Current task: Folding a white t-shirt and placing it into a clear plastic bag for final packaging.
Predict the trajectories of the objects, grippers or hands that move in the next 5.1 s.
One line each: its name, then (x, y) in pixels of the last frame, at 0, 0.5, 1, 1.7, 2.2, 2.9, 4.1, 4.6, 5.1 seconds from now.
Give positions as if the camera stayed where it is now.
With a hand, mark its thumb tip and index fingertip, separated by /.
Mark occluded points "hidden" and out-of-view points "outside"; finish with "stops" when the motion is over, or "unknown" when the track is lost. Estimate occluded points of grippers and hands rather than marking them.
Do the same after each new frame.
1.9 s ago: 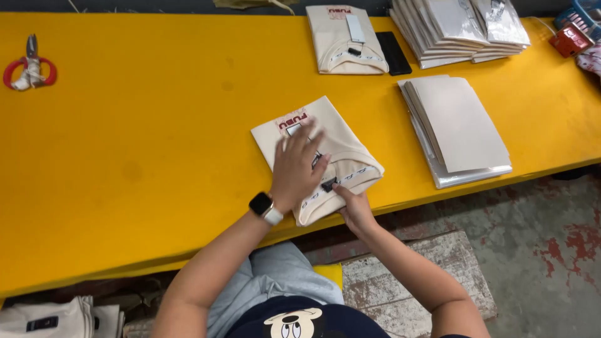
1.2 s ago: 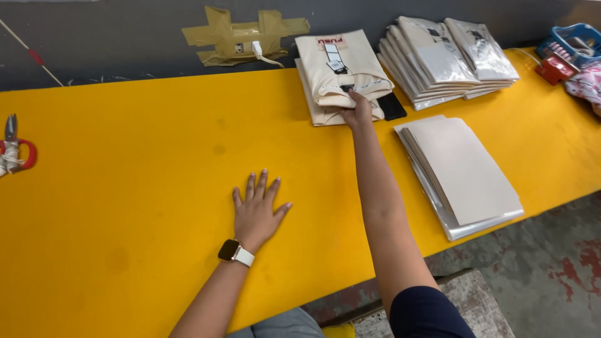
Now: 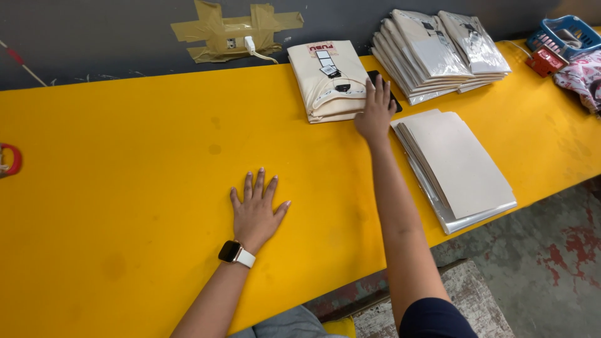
stack of cardboard inserts: (454, 164) (454, 164) (454, 164) (454, 164) (449, 148) (451, 146) (470, 137) (454, 141) (456, 159)
stack of clear plastic bags: (460, 219) (460, 219) (460, 219) (460, 219) (460, 219) (460, 219) (461, 191) (407, 212) (292, 232)
stack of white paper sheets: hidden hidden hidden hidden hidden hidden (447, 179) (394, 164) (276, 171)
left hand: (288, 201)/(276, 180) (287, 202)/(276, 181) (290, 202)/(278, 181) (289, 204)/(275, 181) (289, 204)/(276, 183) (313, 209)/(312, 193) (437, 168)/(411, 167) (377, 180)/(358, 162) (242, 200)/(227, 179)
right hand: (365, 115)/(367, 79) (326, 118)/(302, 95) (323, 142)/(324, 117) (493, 207)/(486, 210) (491, 177)/(469, 184) (474, 172)/(469, 179) (493, 157)/(485, 161) (483, 167)/(478, 171) (357, 202)/(365, 184)

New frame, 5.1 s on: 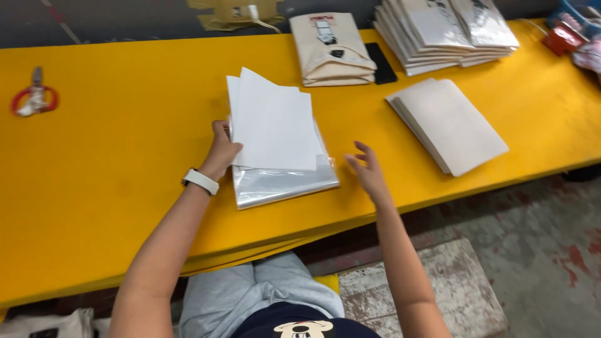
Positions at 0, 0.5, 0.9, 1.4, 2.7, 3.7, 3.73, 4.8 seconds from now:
folded cream FUBU t-shirt: (332, 47) (332, 47) (332, 47) (332, 47) (345, 45) (342, 162) (342, 163) (369, 148)
stack of clear plastic bags: (282, 174) (165, 125) (96, 62) (109, 87) stops
stack of white paper sheets: (272, 122) (206, 91) (168, 62) (155, 56) (157, 52) (156, 56) (157, 55) (153, 90)
single white paper sheet: hidden hidden hidden hidden (158, 57) (162, 68) (162, 66) (193, 59)
left hand: (240, 145)/(229, 127) (163, 70)/(175, 50) (126, 40)/(134, 21) (177, 94)/(179, 76) (172, 69)/(174, 65) (188, 78)/(174, 73) (187, 78)/(176, 73) (210, 71)/(221, 52)
right hand: (346, 156)/(356, 143) (210, 129)/(223, 114) (167, 123)/(165, 102) (227, 88)/(238, 78) (364, 67)/(368, 65) (369, 180)/(374, 173) (369, 181)/(373, 174) (395, 177)/(392, 167)

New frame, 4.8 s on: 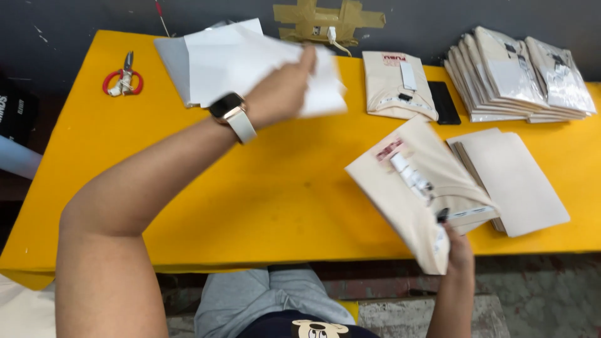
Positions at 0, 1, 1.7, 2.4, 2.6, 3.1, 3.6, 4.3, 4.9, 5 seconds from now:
folded cream FUBU t-shirt: (423, 188) (414, 217) (373, 226) (360, 220) (342, 206) (332, 208) (323, 210) stops
single white paper sheet: (282, 75) (286, 167) (270, 212) (275, 201) (269, 198) (268, 197) (252, 197) (297, 199) (300, 207) (301, 207)
left hand: (295, 90)/(310, 73) (320, 187)/(308, 165) (288, 218)/(290, 192) (273, 207)/(270, 180) (271, 203)/(270, 181) (265, 200)/(270, 180) (231, 207)/(203, 186) (327, 219)/(327, 216) (298, 249)/(305, 233) (299, 250)/(308, 234)
right hand: (444, 223)/(441, 211) (444, 243)/(444, 237) (406, 243)/(408, 233) (389, 234)/(392, 222) (374, 220)/(376, 209) (357, 216)/(362, 207) (327, 228)/(332, 212) (334, 202)/(338, 188) (306, 236)/(311, 198) (307, 234)/(311, 195)

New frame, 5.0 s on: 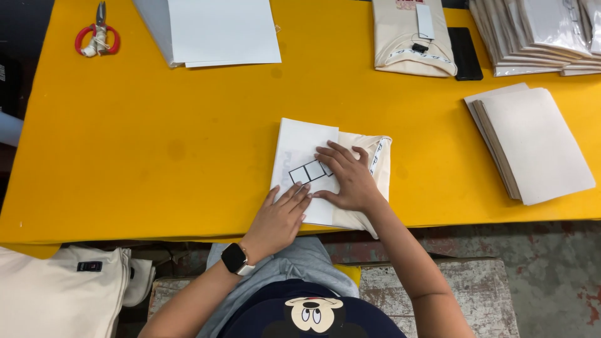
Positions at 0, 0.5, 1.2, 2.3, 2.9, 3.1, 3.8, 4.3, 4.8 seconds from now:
stack of clear plastic bags: (158, 28) (158, 28) (164, 1) hidden (406, 119) (421, 113) (420, 99) (403, 68) (353, 67)
left hand: (302, 214)/(311, 198) (299, 169)/(301, 142) (167, 20)/(153, 22) unknown
right hand: (310, 198)/(315, 157) (307, 200)/(301, 162) (314, 192)/(307, 156) (308, 198)/(302, 158) (461, 169)/(460, 164) (449, 151)/(438, 153) (493, 131)/(443, 130) (447, 141)/(423, 144) (414, 121)/(408, 124)

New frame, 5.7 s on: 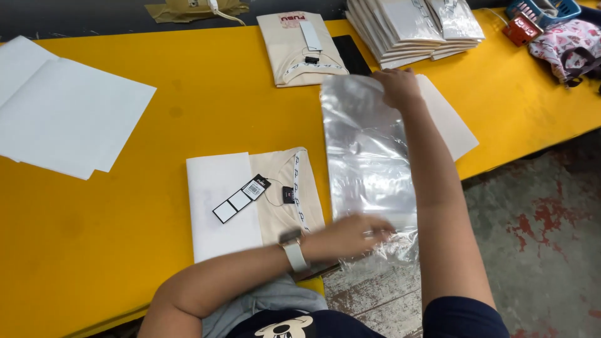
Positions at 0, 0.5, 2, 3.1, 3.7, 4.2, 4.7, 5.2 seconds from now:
stack of cardboard inserts: (443, 120) (443, 120) (443, 120) (427, 105) (423, 112) (421, 108) (461, 110) (384, 155)
stack of clear plastic bags: (369, 169) (349, 161) (352, 112) (358, 111) (347, 109) stops
left hand: (386, 237)/(393, 232) (316, 127)/(316, 123) (306, 88)/(308, 76) (316, 91)/(320, 71) (403, 127)/(387, 123) (417, 124)/(390, 128) (421, 120)/(399, 112) (361, 159)/(347, 153)
right hand: (389, 93)/(371, 79) (346, 125)/(355, 114) (361, 110)/(368, 93) (395, 128)/(397, 96) (463, 91)/(464, 110) (449, 72)/(458, 98) (498, 84)/(498, 104) (401, 128)/(411, 140)

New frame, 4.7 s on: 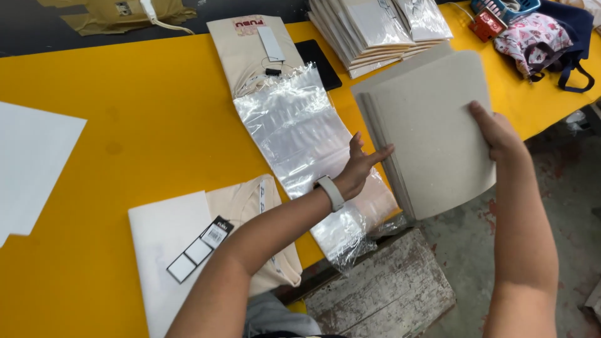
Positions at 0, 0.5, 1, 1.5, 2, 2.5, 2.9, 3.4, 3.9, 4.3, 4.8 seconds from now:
folded cream FUBU t-shirt: (216, 249) (216, 249) (216, 249) (216, 249) (216, 249) (216, 249) (241, 224) (236, 221) (210, 219) (196, 222) (157, 245)
stack of cardboard inserts: (430, 131) (354, 176) (368, 173) stops
stack of clear plastic bags: (312, 164) (312, 164) (299, 134) (306, 121) (307, 134) (294, 132) stops
single white paper sheet: (174, 258) (174, 258) (174, 258) (174, 258) (174, 258) (174, 258) (209, 236) (206, 232) (173, 218) (155, 222) (116, 238)
single clear plastic bag: hidden hidden (285, 107) (303, 106) (230, 82) (26, 225) (77, 188) (40, 242) (3, 190) outside (2, 144)
left hand: (389, 148)/(366, 132) (331, 181)/(316, 173) (250, 93)/(237, 90) (263, 70)/(261, 76) (144, 19)/(150, 30) outside outside outside (45, 188)/(54, 188) (67, 159)/(75, 156) (98, 151)/(102, 136)
right hand: (465, 100)/(466, 117) (370, 145)/(382, 154) (275, 183)/(274, 156) (291, 176)/(289, 150) (287, 163)/(302, 114) (147, 153)/(150, 148) (220, 188)/(227, 170) (223, 177)/(228, 162) (208, 164)/(218, 155) (197, 167)/(209, 158) (167, 181)/(180, 174)

